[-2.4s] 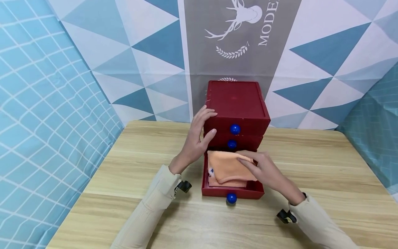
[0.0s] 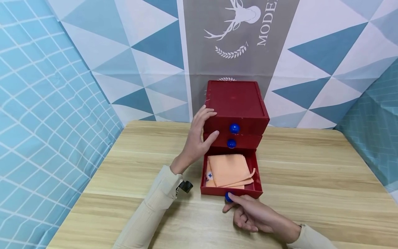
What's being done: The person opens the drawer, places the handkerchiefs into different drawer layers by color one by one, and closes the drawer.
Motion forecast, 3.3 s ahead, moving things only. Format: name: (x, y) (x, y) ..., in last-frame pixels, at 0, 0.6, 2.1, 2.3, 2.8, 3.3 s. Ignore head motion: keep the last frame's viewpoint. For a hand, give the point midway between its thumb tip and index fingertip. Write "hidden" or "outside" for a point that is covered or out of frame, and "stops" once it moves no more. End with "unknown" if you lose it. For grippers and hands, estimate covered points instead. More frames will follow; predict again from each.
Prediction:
red drawer with blue knob: (231, 178) (233, 174) (231, 160) (230, 157) (230, 155) hidden
right hand: (225, 207) (230, 198) (228, 176) (228, 171) (227, 164) unknown

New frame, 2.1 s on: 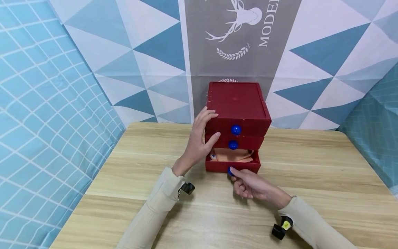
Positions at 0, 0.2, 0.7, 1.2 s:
right hand: (230, 177) (229, 173) (229, 166) unknown

